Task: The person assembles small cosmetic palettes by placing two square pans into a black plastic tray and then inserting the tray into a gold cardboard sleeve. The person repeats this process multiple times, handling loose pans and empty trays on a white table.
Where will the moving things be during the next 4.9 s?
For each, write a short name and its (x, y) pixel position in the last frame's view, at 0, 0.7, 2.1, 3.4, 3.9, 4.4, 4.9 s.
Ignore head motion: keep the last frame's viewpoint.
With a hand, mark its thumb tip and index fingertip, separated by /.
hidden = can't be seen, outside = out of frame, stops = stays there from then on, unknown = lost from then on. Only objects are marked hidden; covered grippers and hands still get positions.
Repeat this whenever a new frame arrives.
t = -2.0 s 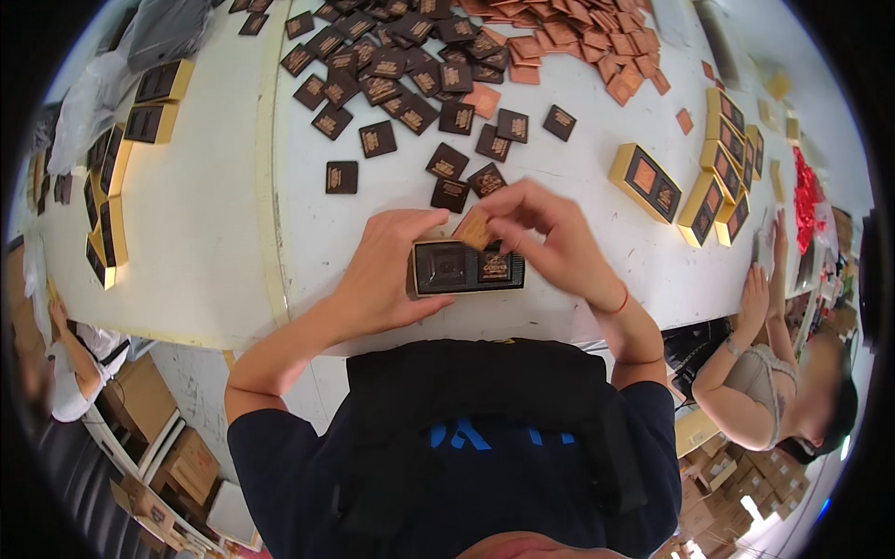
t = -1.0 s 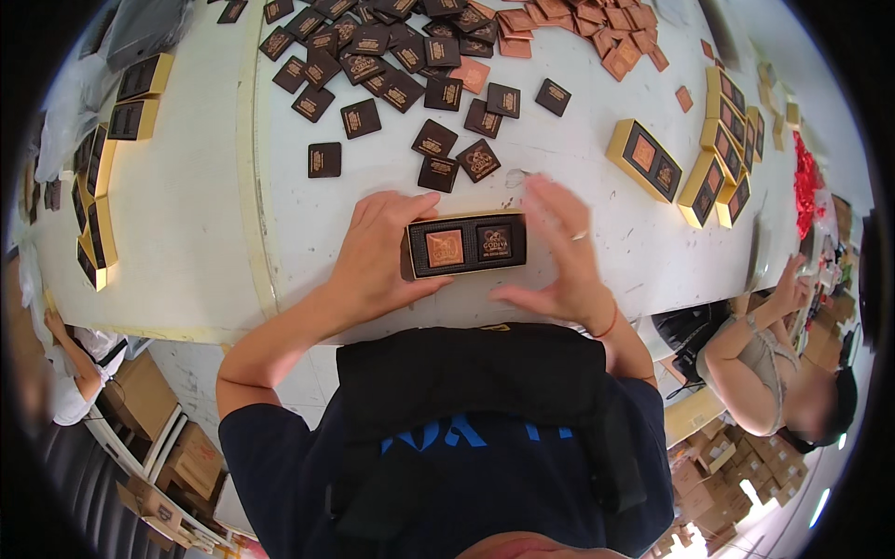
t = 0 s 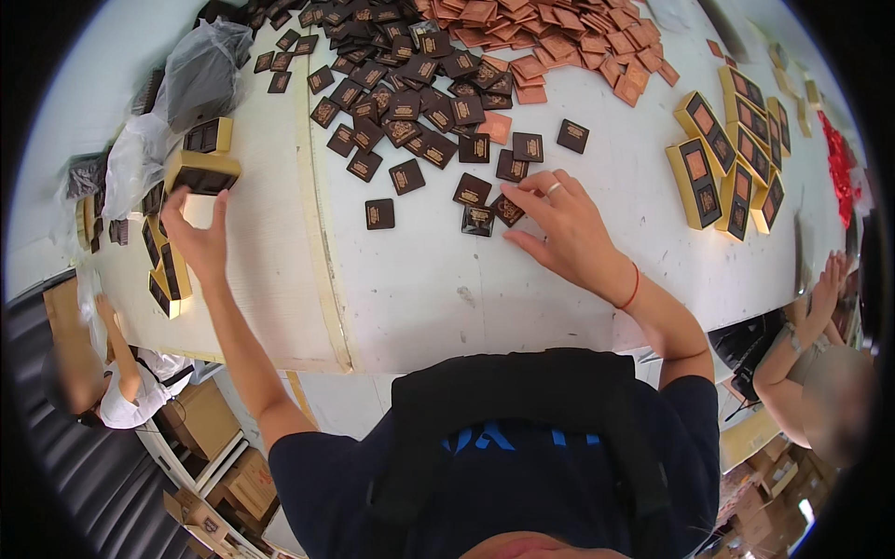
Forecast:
gold box with black tray: (201, 173) (448, 278) (515, 283) (512, 272) (510, 277) (578, 250) (667, 204)
gold box with black tray: (207, 137) (207, 137) (207, 137) (207, 137) (207, 137) (230, 200) (438, 277)
dark brown square pan: (508, 207) (537, 219) (538, 285) (534, 256) (586, 244) (636, 232) (682, 222)
copper square pan: hidden hidden (525, 69) (508, 280) (494, 289) (559, 258) (665, 189)
left hand: (221, 193)/(188, 189) (444, 302)/(417, 249) (524, 305)/(543, 277) (507, 303)/(474, 248) (509, 320)/(473, 254) (232, 227)/(208, 214) (396, 258)/(402, 274)
right hand: (519, 232)/(510, 193) (543, 237)/(541, 211) (532, 87)/(525, 58) (509, 289)/(506, 288) (518, 308)/(512, 300) (578, 273)/(564, 263) (537, 188)/(522, 152)

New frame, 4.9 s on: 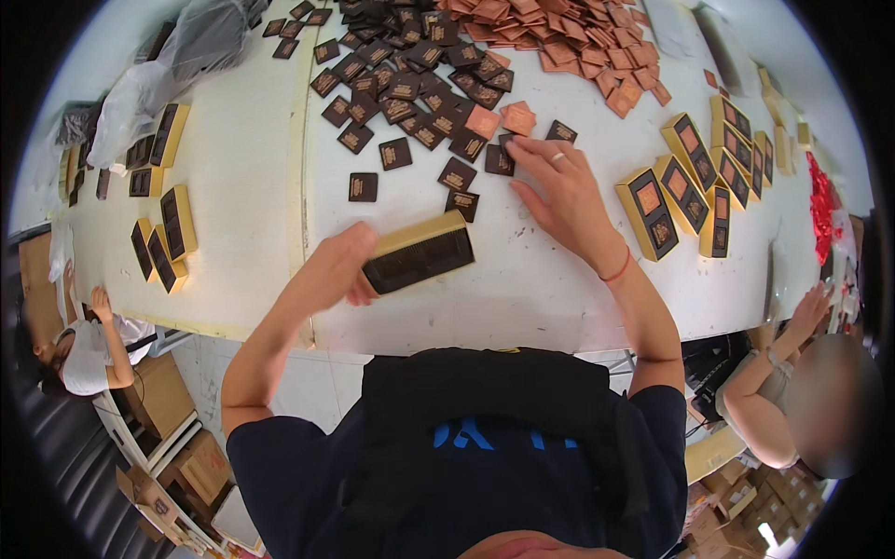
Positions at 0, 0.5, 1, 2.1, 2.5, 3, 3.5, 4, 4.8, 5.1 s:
gold box with black tray: (417, 254) (457, 266) (483, 249) (491, 246) (489, 246) (489, 247) (493, 245) (637, 209) stops
gold box with black tray: (178, 221) (178, 221) (178, 221) (178, 221) (178, 221) (178, 221) (178, 221) (236, 218) (466, 253) (474, 249)
dark brown square pan: (513, 145) (530, 147) (472, 267) (471, 261) (468, 254) (470, 252) (471, 251) (647, 193) stops
copper square pan: (519, 120) (519, 120) (519, 120) (537, 132) (533, 228) (513, 240) (591, 235) (661, 233) stops
dark brown square pan: (499, 159) (499, 159) (499, 159) (499, 159) (499, 159) (499, 159) (499, 159) (499, 159) (454, 258) (456, 257)
left hand: (377, 231)/(379, 251) (428, 310)/(413, 262) (467, 294)/(452, 236) (449, 287)/(475, 271) (449, 286)/(472, 264) (457, 288)/(480, 257) (342, 228)/(301, 181) (253, 236)/(223, 217) (459, 281)/(447, 227) (451, 291)/(466, 271)
right hand: (525, 182)/(515, 145) (534, 162)/(529, 124) (482, 287)/(480, 245) (533, 150)/(543, 123) (521, 239)/(526, 221) (526, 245)/(534, 230) (485, 279)/(480, 225) (536, 198)/(535, 162) (468, 257)/(465, 245) (516, 205)/(512, 189)

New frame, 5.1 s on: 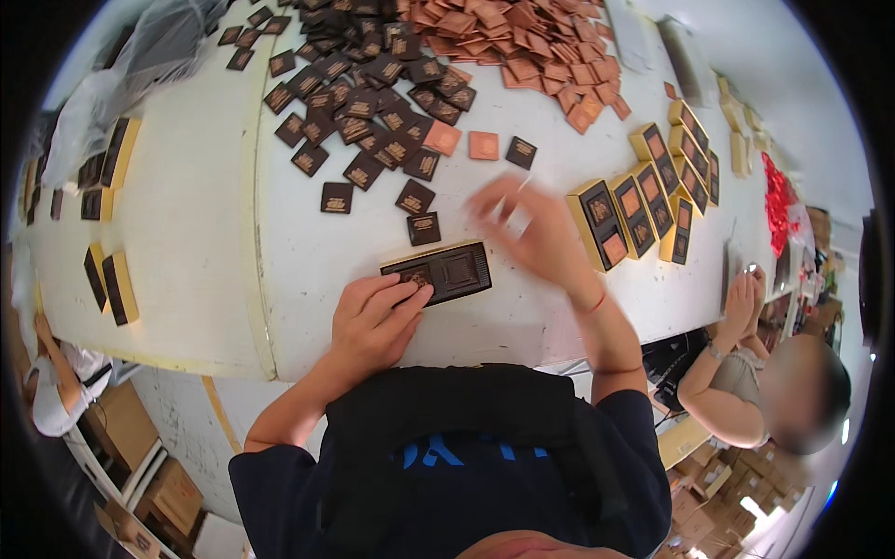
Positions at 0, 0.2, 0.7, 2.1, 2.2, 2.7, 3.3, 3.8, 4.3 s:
gold box with black tray: (436, 274) (441, 275) (440, 274) (438, 277) (440, 275) (438, 279) (595, 240) stops
gold box with black tray: (120, 288) (120, 288) (120, 288) (120, 288) (120, 288) (120, 288) (347, 269) (471, 272) (455, 255)
dark brown square pan: (415, 279) (418, 277) (420, 278) (419, 282) (422, 282) (420, 283) (517, 248) (586, 224) (586, 224)
copper square pan: hidden hidden (525, 94) (466, 280) (468, 277) (534, 265) (604, 253) stops
dark brown square pan: (520, 152) (520, 152) (520, 152) (520, 152) (520, 152) (520, 152) (520, 152) (475, 237) (440, 257)
left hand: (410, 313)/(426, 294) (413, 312)/(429, 292) (412, 308)/(432, 291) (413, 311)/(425, 305) (415, 310)/(424, 308) (135, 285)/(102, 289) (329, 303)/(325, 259) (436, 294)/(455, 236) (434, 286)/(451, 226)
right hand: (478, 227)/(475, 211) (539, 89)/(538, 69) (529, 98)/(535, 91) (479, 311)/(476, 287) (477, 312)/(466, 292) (448, 319)/(429, 280) (530, 209)/(538, 172) (485, 244)/(490, 236) (449, 262)/(453, 249)

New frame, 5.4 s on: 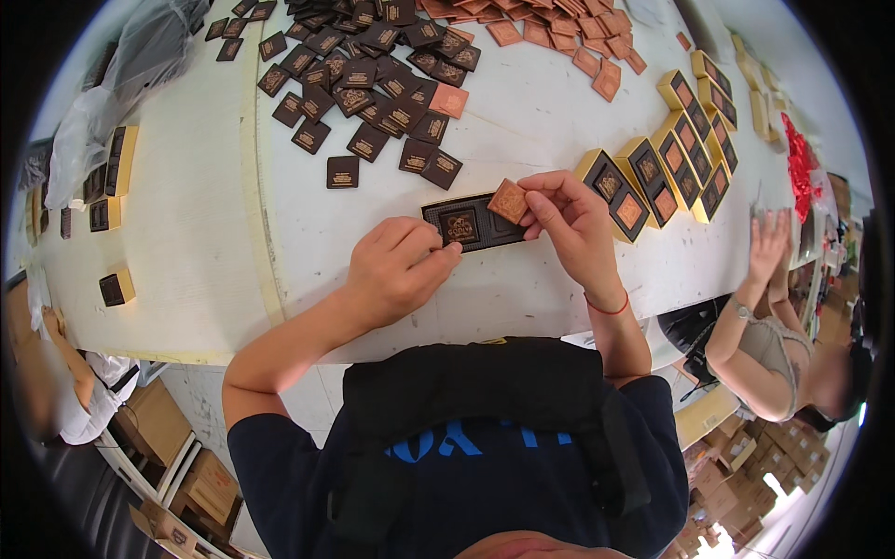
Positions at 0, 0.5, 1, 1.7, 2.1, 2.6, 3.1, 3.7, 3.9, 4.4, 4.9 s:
gold box with black tray: (475, 221) (477, 220) (486, 219) (682, 177) (694, 176) stops
gold box with black tray: (116, 288) (116, 288) (116, 288) (151, 284) (371, 269) (463, 243) (454, 245) (468, 240) (468, 243) (470, 241) (631, 178)
copper square pan: (509, 201) (507, 219) (505, 219) (641, 194) (690, 187) (690, 187) (690, 187) (690, 187) (690, 187) (690, 187) hidden
dark brown square pan: (442, 169) (442, 169) (442, 169) (442, 169) (453, 174) (454, 236) (451, 241) (447, 246) (449, 247) (451, 245) (567, 194)
copper square pan: (503, 32) (503, 32) (503, 32) (503, 32) (503, 32) (503, 32) (503, 32) (506, 60) (499, 118) (492, 237) (601, 206)
left hand: (445, 254)/(453, 251) (445, 254)/(455, 249) (311, 210)/(302, 193) (169, 285)/(148, 283) (354, 333)/(286, 267) (445, 276)/(452, 193) (450, 280)/(442, 259) (443, 280)/(446, 259) (442, 280)/(444, 261) (432, 268)/(427, 255) (111, 233)/(84, 249)
right hand: (532, 195)/(520, 183) (527, 215)/(520, 202) (521, 226)/(509, 204) (611, 193)/(638, 150) (463, 175)/(456, 159) (478, 240)/(462, 225) (460, 248)/(451, 245) (504, 57)/(518, 53) (509, 127)/(513, 121) (510, 252)/(502, 239) (648, 218)/(653, 194)

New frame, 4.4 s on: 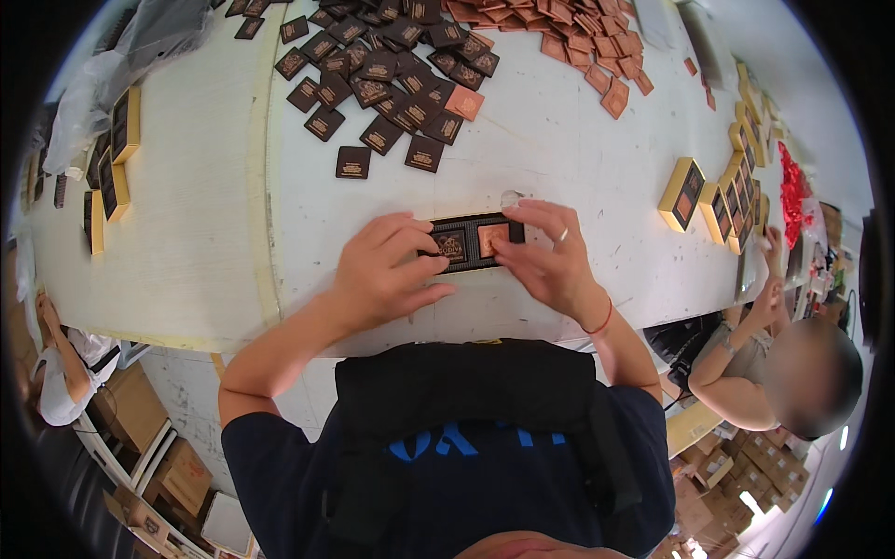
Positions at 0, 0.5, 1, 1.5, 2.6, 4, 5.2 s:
gold box with black tray: (471, 242) (628, 194) (669, 188) stops
gold box with black tray: (113, 183) (113, 183) (169, 228) (440, 235) (468, 224) (469, 229) (642, 145)
gold box with black tray: (126, 123) (126, 123) (126, 123) (126, 123) (126, 123) (126, 123) (165, 146)
dark brown square pan: (449, 246) (567, 204) (672, 172) (672, 172) (672, 172) (672, 172) hidden
copper square pan: (492, 240) (599, 218) (675, 205) stops
dark brown square pan: (424, 152) (424, 152) (420, 155) (453, 206) (445, 229) (450, 232) (652, 131)
copper square pan: hidden hidden (614, 102) (614, 102) (613, 112) (487, 225) (646, 160)
left hand: (430, 267)/(428, 253) (105, 206)/(76, 221) (193, 250)/(170, 243) (407, 261)/(414, 200) (419, 261)/(440, 241) (426, 265)/(433, 252) (179, 163)/(164, 180)
right hand: (507, 257)/(501, 243) (641, 233)/(648, 210) (437, 183)/(435, 151) (465, 200)/(451, 189) (616, 100)/(606, 94) (513, 241)/(495, 210) (391, 179)/(378, 147)

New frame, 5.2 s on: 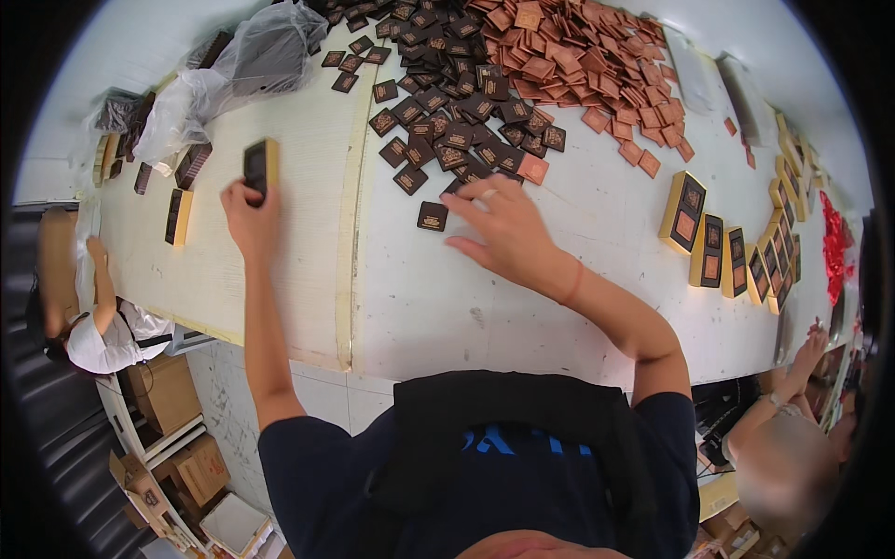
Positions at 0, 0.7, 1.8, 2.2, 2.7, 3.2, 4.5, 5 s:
gold box with black tray: (260, 170) (495, 278) (500, 277) (502, 275) (504, 277) (500, 279) (654, 235) (654, 235)
gold box with black tray: hidden hidden hidden hidden hidden (224, 213) (224, 213) (513, 283)
dark brown square pan: (454, 190) (488, 271) (486, 284) (487, 283) (487, 283) (483, 283) (658, 219) (658, 219)
copper square pan: (631, 152) (631, 152) (563, 225) (555, 248) (518, 272) (518, 276) (662, 254) (662, 254)
copper square pan: (531, 169) (531, 169) (531, 169) (531, 169) (531, 169) (531, 169) (550, 155) (515, 292)
left hand: (272, 188)/(257, 200) (484, 299)/(490, 244) (471, 311)/(467, 307) (473, 309)/(468, 306) (474, 310)/(467, 306) (467, 313)/(467, 307) (461, 315)/(485, 250) (483, 304)/(498, 245)
right hand: (463, 235)/(454, 206) (494, 273)/(492, 265) (574, 227)/(561, 203) (561, 257)/(555, 234) (525, 272)/(510, 257) (549, 298)/(527, 267) (550, 167)/(546, 156) (516, 279)/(502, 251)

